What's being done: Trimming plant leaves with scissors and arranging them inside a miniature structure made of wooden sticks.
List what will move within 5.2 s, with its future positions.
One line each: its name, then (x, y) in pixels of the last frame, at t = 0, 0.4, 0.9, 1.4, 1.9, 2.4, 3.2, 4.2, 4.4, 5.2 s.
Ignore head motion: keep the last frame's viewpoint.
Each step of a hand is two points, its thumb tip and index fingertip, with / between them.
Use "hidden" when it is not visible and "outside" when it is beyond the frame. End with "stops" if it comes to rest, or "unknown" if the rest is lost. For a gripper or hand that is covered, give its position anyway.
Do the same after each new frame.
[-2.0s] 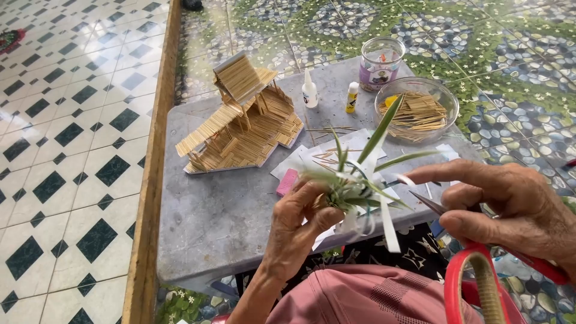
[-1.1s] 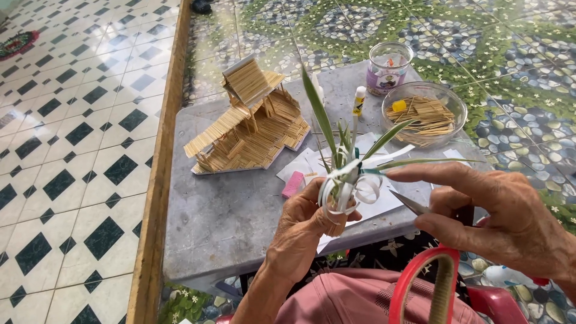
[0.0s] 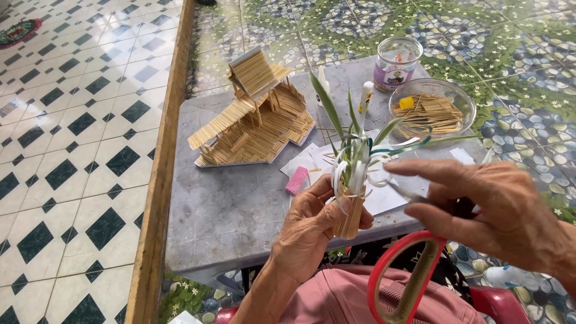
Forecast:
small toothpick vase with green leaves and paper ribbons: (352, 178) (356, 179) (356, 183) (361, 190) (369, 192) (363, 188) (346, 168) (341, 170) (342, 174) (357, 179)
red-handled scissors: (441, 227) (470, 235) (473, 242) (441, 223) (448, 225) (455, 217) (515, 203) (499, 236) (465, 231) (438, 227)
left hand: (349, 201)/(359, 187) (363, 212)/(349, 182) (364, 212)/(348, 185) (369, 216)/(352, 190) (368, 220)/(359, 198) (366, 214)/(349, 193) (339, 192)/(339, 178) (331, 190)/(340, 182) (333, 197)/(335, 171) (351, 203)/(354, 186)
right hand: (414, 214)/(395, 164) (437, 211)/(415, 156) (439, 219)/(411, 179) (417, 210)/(430, 193) (424, 204)/(417, 169) (433, 200)/(440, 175) (500, 168)/(493, 118) (454, 208)/(423, 157) (427, 190)/(392, 154) (403, 188)/(380, 175)

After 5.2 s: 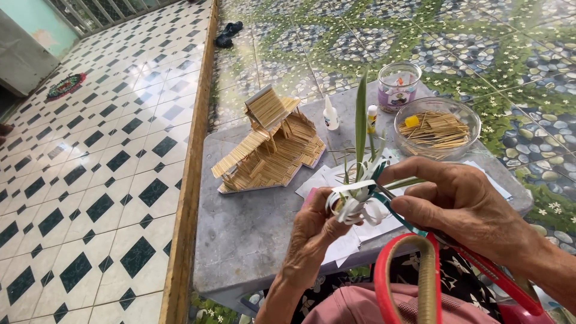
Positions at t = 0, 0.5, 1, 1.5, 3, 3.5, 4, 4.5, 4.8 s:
small toothpick vase with green leaves and paper ribbons: (356, 194) (364, 193) (364, 197) (359, 195) (351, 202) (340, 182) (338, 187) (341, 189) (346, 191)
red-handled scissors: (428, 232) (430, 232) (431, 232) (421, 225) (501, 199) (460, 220) (475, 241) (427, 232) (424, 233)
left hand: (350, 216)/(354, 201) (360, 216)/(362, 202) (359, 220)/(361, 205) (355, 215)/(359, 209) (348, 215)/(354, 212) (341, 217)/(338, 186) (347, 218)/(331, 190) (347, 219)/(330, 188) (345, 222)/(338, 193)
right hand: (394, 199)/(375, 190) (396, 200)/(382, 177) (397, 203)/(382, 179) (394, 206)/(386, 173) (475, 164)/(449, 133) (424, 190)/(401, 145) (437, 215)/(400, 171) (395, 205)/(371, 161) (391, 206)/(373, 166)

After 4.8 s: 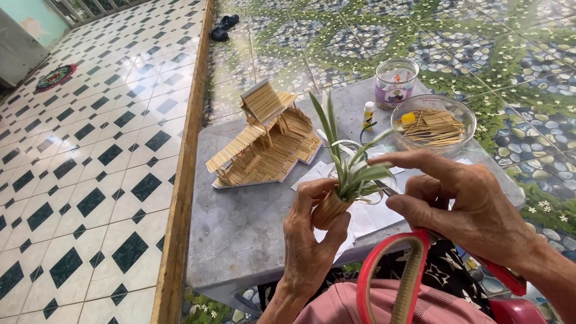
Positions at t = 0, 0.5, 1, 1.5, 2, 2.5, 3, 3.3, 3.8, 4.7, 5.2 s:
small toothpick vase with green leaves and paper ribbons: (347, 184) (348, 186) (328, 177) (315, 173) (349, 183) (356, 185) (359, 191) (343, 186) (347, 186) (363, 198) (367, 203)
red-handled scissors: (425, 227) (417, 211) (470, 185) (464, 181) (483, 229) (438, 230) (424, 224) (451, 249) (474, 245) (439, 202) (453, 186)
left hand: (344, 216)/(338, 187) (357, 216)/(337, 191) (336, 202)/(329, 176) (324, 209)/(320, 170) (338, 212)/(360, 188) (354, 214)/(359, 198) (356, 211)/(360, 209) (333, 203)/(344, 198) (340, 207)/(341, 201) (353, 218)/(354, 215) (359, 221)/(357, 219)
right hand: (391, 200)/(374, 160) (390, 191)/(381, 159) (452, 156)/(439, 113) (444, 153)/(437, 121) (449, 197)/(427, 167) (412, 220)/(392, 178) (401, 214)/(386, 175) (427, 233)/(405, 181) (442, 222)/(414, 177) (422, 196)/(404, 162) (452, 192)/(421, 138)

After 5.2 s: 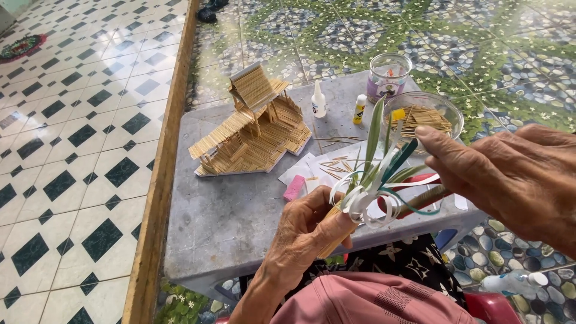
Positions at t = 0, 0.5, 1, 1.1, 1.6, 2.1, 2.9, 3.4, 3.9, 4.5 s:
small toothpick vase with green leaves and paper ribbons: (362, 195) (357, 186) (359, 196) (361, 196) (360, 193) (364, 195) (355, 186) (358, 199) (367, 209) (372, 215)
red-handled scissors: (450, 182) (502, 215) (470, 225) (468, 227) (473, 230) (478, 234) (542, 210) (508, 209) (489, 215) (469, 196)
left hand: (354, 214)/(350, 212) (350, 206)/(346, 206) (351, 213)/(353, 192) (348, 214)/(350, 192) (352, 214)/(348, 191) (353, 213)/(351, 193) (352, 216)/(348, 195) (347, 209)/(355, 206) (350, 224)/(356, 222) (360, 221)/(364, 216)
right hand: (447, 188)/(422, 130) (468, 196)/(444, 137) (428, 200)/(404, 161) (430, 201)/(403, 168) (433, 202)/(404, 168) (434, 206)/(406, 175) (503, 184)/(472, 148) (463, 204)/(421, 163) (451, 211)/(415, 177) (467, 215)/(423, 150)

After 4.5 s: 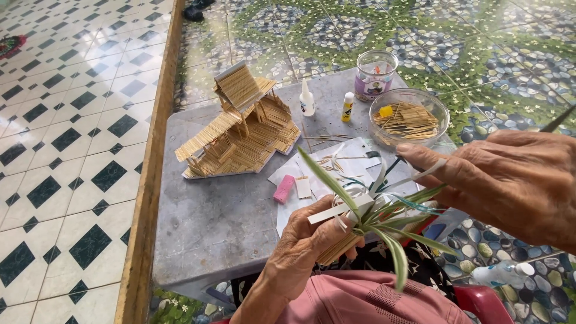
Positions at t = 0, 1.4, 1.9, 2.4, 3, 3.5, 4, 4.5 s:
small toothpick vase with green leaves and paper ribbons: (360, 214) (351, 204) (349, 205) (355, 198) (347, 193) (347, 195) (353, 202) (344, 208)
red-handled scissors: (455, 193) (480, 221) (489, 229) (513, 182) (470, 190) (451, 196) (437, 198) (424, 199)
left hand: (348, 222)/(353, 215) (334, 211)/(342, 202) (337, 208)/(352, 206) (340, 214)/(341, 210) (329, 209)/(344, 212) (329, 207)/(349, 207) (338, 211)/(351, 216) (338, 211)/(336, 214)
right hand: (454, 212)/(409, 149) (446, 202)/(409, 154) (451, 208)/(411, 159) (476, 150)/(446, 120) (424, 173)/(384, 125) (408, 176)/(379, 126) (400, 183)/(379, 143) (392, 187)/(380, 152)

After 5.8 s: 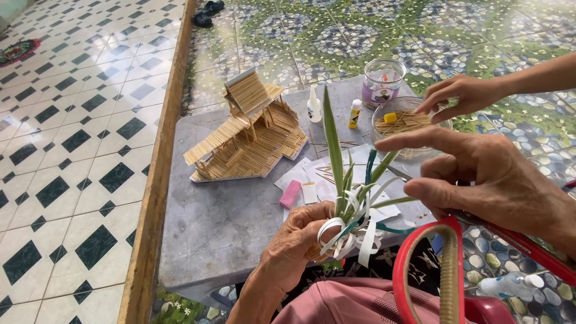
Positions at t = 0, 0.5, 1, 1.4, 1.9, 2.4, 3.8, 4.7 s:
red-handled scissors: (453, 212) (452, 215) (459, 223) (456, 224) (458, 229) (447, 211) (499, 218) (438, 225)
left hand: (339, 225)/(350, 222) (342, 227)/(350, 226) (350, 229)/(364, 237) (341, 225)/(348, 231) (344, 227)/(355, 232) (342, 223)/(345, 211) (346, 232)/(354, 225) (342, 226)/(341, 210)
right hand: (410, 187)/(382, 145) (408, 195)/(375, 155) (410, 198)/(373, 159) (412, 205)/(376, 152) (402, 203)/(367, 187) (408, 201)/(394, 161) (449, 189)/(409, 138) (403, 208)/(385, 173)

